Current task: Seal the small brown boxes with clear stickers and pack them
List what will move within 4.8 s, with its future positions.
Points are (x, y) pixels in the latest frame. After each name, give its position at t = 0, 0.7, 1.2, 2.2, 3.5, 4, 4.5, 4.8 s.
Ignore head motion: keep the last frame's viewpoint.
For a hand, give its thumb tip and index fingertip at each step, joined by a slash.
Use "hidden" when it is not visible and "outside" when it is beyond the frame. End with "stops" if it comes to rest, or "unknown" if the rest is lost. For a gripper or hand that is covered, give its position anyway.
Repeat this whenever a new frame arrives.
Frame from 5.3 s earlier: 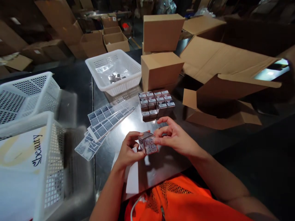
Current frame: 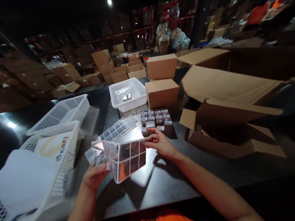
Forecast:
small brown box: (150, 125) (150, 125) (150, 125) (150, 125) (141, 147) (149, 148) stops
sheet of clear stickers: (124, 158) (129, 156) (125, 159) (124, 161) (126, 170) (130, 161) stops
right hand: (144, 144)/(146, 132) (146, 145)/(146, 141) (145, 150)/(142, 145) (144, 152)/(141, 147) (150, 156)/(159, 151) (153, 144)/(156, 132) stops

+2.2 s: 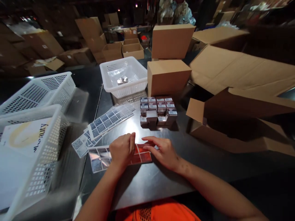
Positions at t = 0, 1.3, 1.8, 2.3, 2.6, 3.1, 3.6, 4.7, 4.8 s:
small brown box: (152, 117) (142, 141) (151, 142) (152, 143) (152, 143) (151, 143) (134, 131) (150, 142) (150, 142)
sheet of clear stickers: (121, 156) (124, 169) (128, 158) (128, 158) (128, 158) (128, 158) (117, 163) (133, 169) (133, 169)
left hand: (133, 133)/(131, 141) (145, 152)/(141, 133) (146, 146)/(145, 134) (148, 149)/(146, 136) (149, 148)/(146, 136) (149, 148)/(147, 136) (137, 134)/(128, 126) (151, 148)/(144, 136) (151, 149)/(145, 136)
right hand: (145, 146)/(142, 141) (153, 153)/(163, 146) (158, 139)/(161, 124) (157, 142)/(161, 126) (156, 141)/(161, 126) (154, 139)/(164, 123) (145, 155)/(141, 151) (163, 140)/(164, 123) (163, 140)/(164, 123)

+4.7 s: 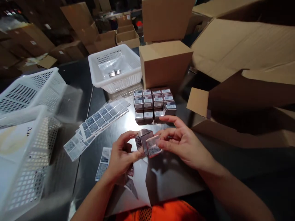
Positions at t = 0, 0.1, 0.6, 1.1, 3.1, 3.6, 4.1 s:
small brown box: (145, 142) (145, 142) (147, 143) (147, 143) (216, 108) hidden hidden
right hand: (157, 142)/(159, 120) (157, 142)/(160, 120) (155, 142)/(160, 122) (155, 143)/(159, 123) (218, 115)/(211, 104) unknown

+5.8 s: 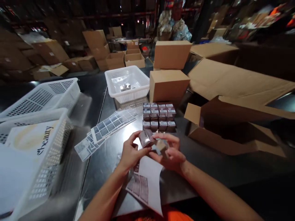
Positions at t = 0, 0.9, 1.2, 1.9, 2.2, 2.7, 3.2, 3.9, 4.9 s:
small brown box: (146, 138) (155, 149) (155, 149) (155, 149) (147, 140) (135, 134) (151, 146) (157, 149) (153, 148)
sheet of clear stickers: (141, 183) (141, 183) (141, 183) (141, 183) (141, 183) (129, 165) (148, 185) stops
left hand: (149, 148)/(144, 134) (149, 154)/(154, 141) (150, 154)/(154, 141) (149, 155)/(154, 141) (143, 147)/(144, 135) (135, 140)/(131, 129) (150, 152)/(148, 138) (153, 155)/(153, 142) (151, 155)/(142, 140)

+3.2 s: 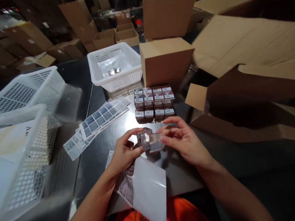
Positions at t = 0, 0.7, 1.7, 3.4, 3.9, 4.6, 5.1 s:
small brown box: (145, 139) (151, 144) (147, 143) (222, 116) hidden hidden hidden
small brown box: (139, 101) (139, 101) (139, 101) (139, 101) (139, 101) (138, 96) (139, 133)
sheet of clear stickers: (138, 184) (138, 184) (138, 184) (138, 184) (126, 160) (140, 160) (147, 180)
left hand: (144, 146)/(142, 130) (147, 151)/(147, 135) (144, 150)/(134, 134) (141, 138)/(136, 125) (124, 132)/(125, 121) (128, 129)/(131, 128) (139, 142)/(135, 125)
right hand: (160, 137)/(164, 126) (157, 142)/(164, 124) (158, 156)/(148, 125) (226, 124)/(216, 117) (133, 155)/(131, 140) (141, 103)/(130, 85) (146, 144)/(141, 137)

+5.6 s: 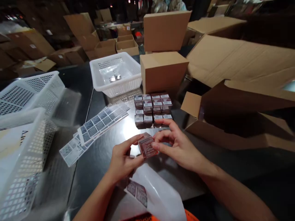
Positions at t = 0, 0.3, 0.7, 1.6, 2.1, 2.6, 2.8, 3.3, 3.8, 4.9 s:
small brown box: (148, 146) (148, 147) (148, 147) (130, 132) (132, 133) (144, 149) (146, 152) stops
sheet of clear stickers: (152, 192) (152, 190) (152, 191) (143, 179) (139, 173) (135, 191) stops
left hand: (143, 154)/(142, 136) (144, 154)/(143, 137) (144, 154)/(143, 137) (130, 137)/(123, 127) (136, 141)/(128, 127) (144, 161)/(140, 137) (144, 164)/(141, 140) stops

